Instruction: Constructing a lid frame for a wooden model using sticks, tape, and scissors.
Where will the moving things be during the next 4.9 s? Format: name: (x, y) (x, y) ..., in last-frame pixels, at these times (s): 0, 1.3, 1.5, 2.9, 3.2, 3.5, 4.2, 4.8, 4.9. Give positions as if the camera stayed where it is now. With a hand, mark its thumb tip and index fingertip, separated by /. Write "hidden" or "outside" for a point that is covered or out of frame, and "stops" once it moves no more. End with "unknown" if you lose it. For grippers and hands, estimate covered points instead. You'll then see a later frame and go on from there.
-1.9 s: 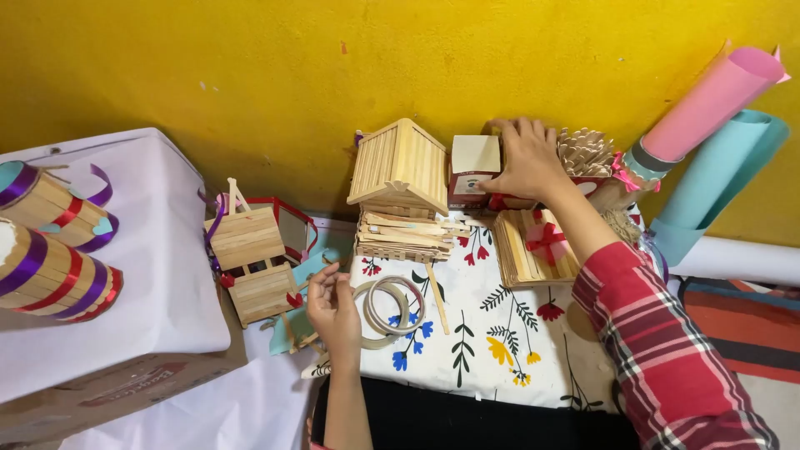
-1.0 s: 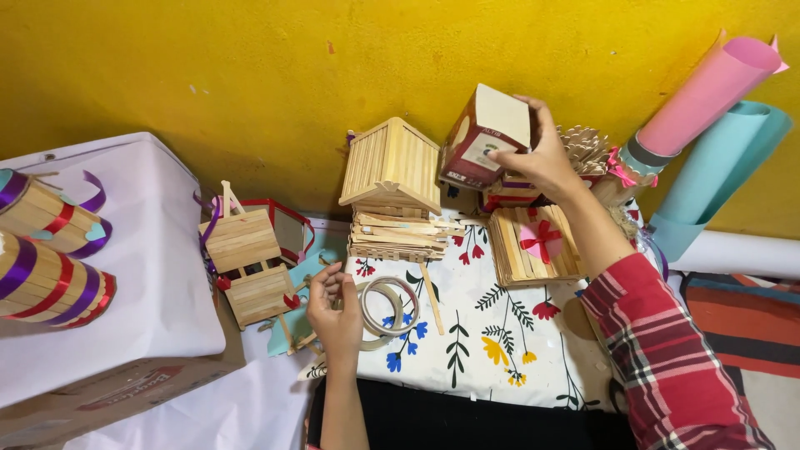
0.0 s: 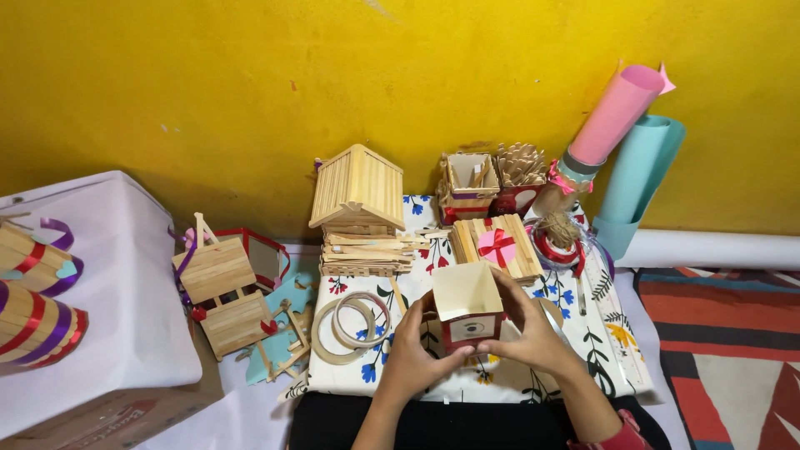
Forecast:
small red open cardboard box: (468, 306) (489, 327) (486, 312) (483, 321) (489, 322) (489, 322) (489, 322) (475, 319) (469, 315)
left hand: (471, 351)/(436, 292) (472, 366)/(458, 306) (491, 376)/(452, 307) (474, 358)/(456, 299) (448, 340)/(439, 295) (427, 327)/(425, 299) (428, 321)/(426, 302) (372, 303)/(373, 295) (359, 304)/(359, 296)
right hand: (479, 350)/(487, 272) (506, 358)/(492, 310) (500, 346)/(495, 321) (492, 370)/(497, 306) (527, 330)/(526, 287) (524, 301)/(521, 257) (498, 281)/(514, 259) (474, 360)/(497, 303) (472, 354)/(487, 296)

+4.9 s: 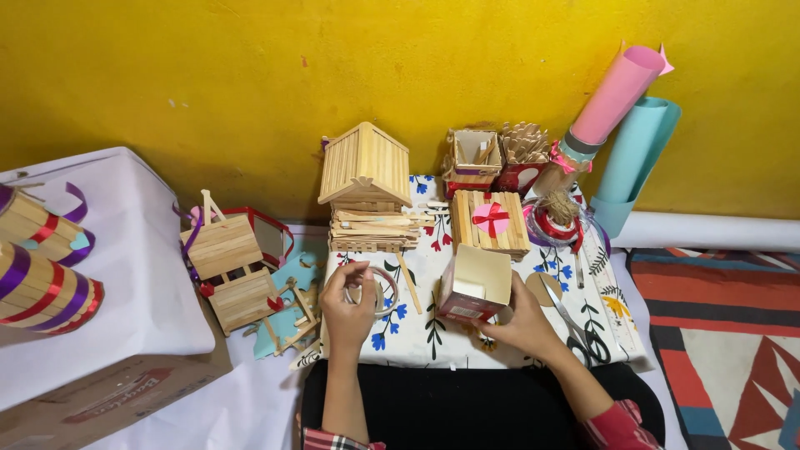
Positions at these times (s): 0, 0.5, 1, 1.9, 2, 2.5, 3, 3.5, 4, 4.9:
small red open cardboard box: (475, 286) (462, 272) (514, 276) stops
bunch of wooden craft sticks: (375, 225) (375, 225) (375, 225) (375, 225) (375, 225) (369, 224) (367, 219) (366, 211) (365, 213) (393, 197)
left hand: (368, 274)/(369, 266) (363, 274)/(365, 267) (372, 273)/(376, 270) (316, 273)/(308, 263) (305, 274)/(299, 264) (310, 271)/(308, 261) (312, 271)/(312, 262) (316, 272)/(315, 262) (362, 265)/(336, 242) (339, 265)/(327, 248)
right hand: (477, 325)/(492, 270) (467, 308)/(480, 261) (524, 315)/(527, 271) (408, 234)/(402, 228) (400, 220)/(396, 217) (390, 232)/(391, 213) (392, 225)/(388, 213) (380, 214)/(387, 201) (376, 218)/(376, 200) (408, 208)/(407, 190)

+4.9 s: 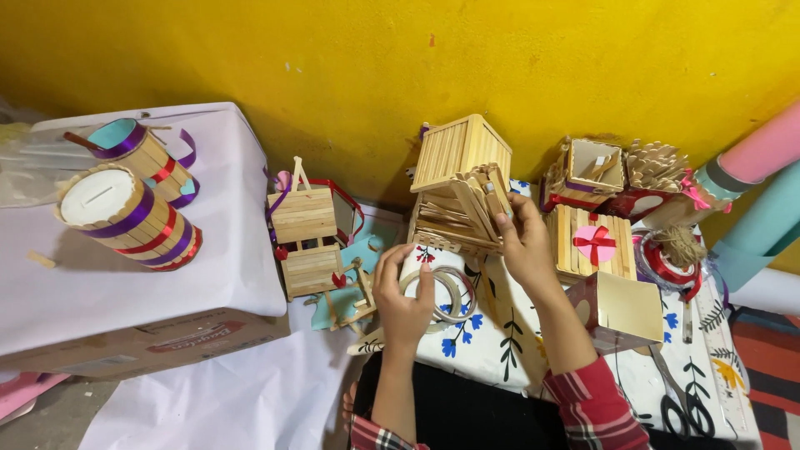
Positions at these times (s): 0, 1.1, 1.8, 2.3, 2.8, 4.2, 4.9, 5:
bunch of wooden craft sticks: (485, 202) (503, 242) (547, 240) (534, 254) (554, 259) (529, 296) (498, 299) (508, 299)
left hand: (425, 264)/(415, 244) (480, 288)/(490, 275) (523, 342)/(499, 300) (496, 301)/(498, 266) (508, 293)/(515, 291) (497, 294)/(486, 283) (505, 328)/(479, 284) (502, 320)/(476, 279)
right hand: (502, 218)/(504, 199) (481, 258)/(483, 250) (526, 238)/(523, 256) (520, 255)/(509, 267) (526, 247)/(525, 257) (506, 309)/(529, 287) (498, 363)/(514, 297) (505, 397)/(512, 311)

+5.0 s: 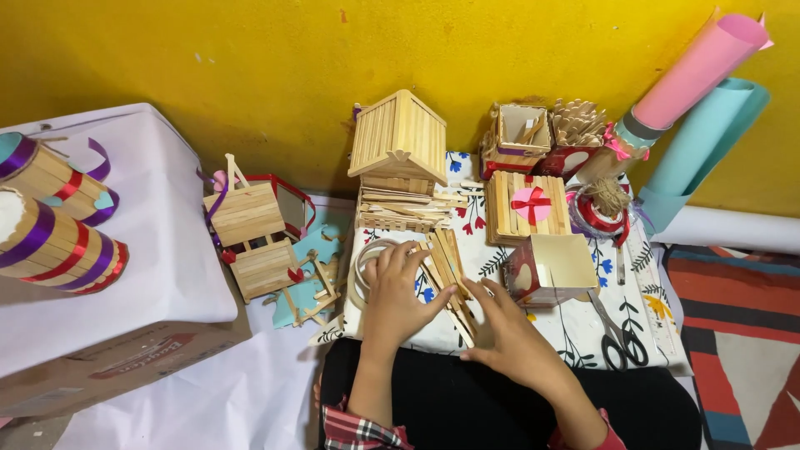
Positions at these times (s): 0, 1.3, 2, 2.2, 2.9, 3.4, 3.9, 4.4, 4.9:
small red open cardboard box: (551, 269) (586, 287) (583, 282) (590, 281) stops
wooden craft stick with tape bits: hidden hidden hidden hidden (473, 311) (466, 317) (473, 300) (473, 298) (492, 323)
left hand: (454, 289)/(426, 251) (464, 282)/(457, 277) (445, 275)/(444, 275) (443, 277)/(443, 275) (468, 297)/(460, 292) (468, 303)/(462, 293) (448, 286)/(448, 284) (471, 297)/(455, 288) (482, 308)/(476, 303)
right hand: (466, 361)/(464, 279) (550, 292)/(620, 279) (536, 295)/(599, 280) (539, 293)/(630, 284) (482, 320)/(491, 312) (466, 321)/(470, 320) (469, 315)/(476, 312) (492, 309)/(492, 312) (523, 307)/(518, 306)

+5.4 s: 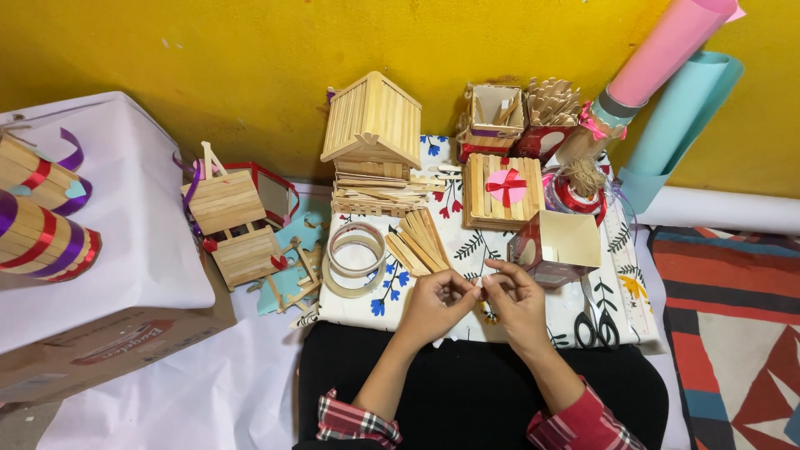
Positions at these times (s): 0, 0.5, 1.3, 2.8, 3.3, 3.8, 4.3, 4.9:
wooden craft stick with tape bits: (465, 306) (463, 297) (461, 299) (459, 306) (459, 306) (441, 294) (451, 284) (469, 302)
left hand: (478, 294)/(474, 291) (471, 291)/(470, 287) (469, 295)/(469, 293) (466, 289)/(466, 285) (471, 294)/(471, 288) (431, 262)/(436, 268) (450, 272)/(444, 279) (492, 297)/(478, 305)
right hand: (486, 280)/(488, 264) (478, 282)/(479, 267) (474, 291)/(478, 278) (483, 279)/(484, 281) (483, 279)/(483, 286) (534, 312)/(537, 315) (518, 308)/(518, 301) (512, 289)/(497, 292)

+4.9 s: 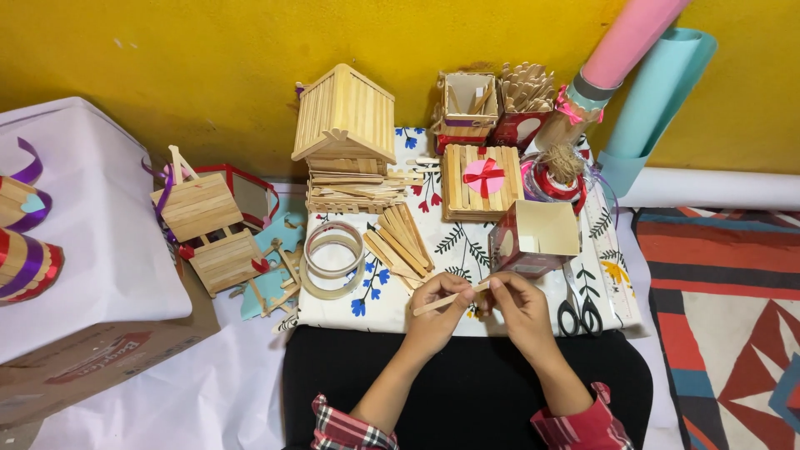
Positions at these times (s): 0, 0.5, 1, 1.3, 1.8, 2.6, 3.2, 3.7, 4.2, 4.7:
wooden craft stick with tape bits: (451, 297) (452, 332) (479, 287) (473, 326) (471, 307) (459, 326) (459, 331) (463, 330) (458, 326) (452, 331)
left hand: (474, 291)/(461, 299) (435, 275)/(456, 297) (462, 288)/(459, 304) (485, 314)/(482, 293) (480, 300)/(476, 293) (476, 305)/(471, 305) (476, 306)/(471, 305) (478, 302)/(471, 301) (474, 304)/(470, 303) (476, 314)/(470, 311)
right hand: (494, 281)/(480, 285) (464, 325)/(465, 314) (509, 275)/(499, 271) (490, 286)/(483, 275) (481, 292)/(480, 282) (480, 298)/(479, 286) (483, 296)/(481, 284) (481, 291)/(481, 293) (481, 293)/(479, 279) (481, 308)/(479, 298)

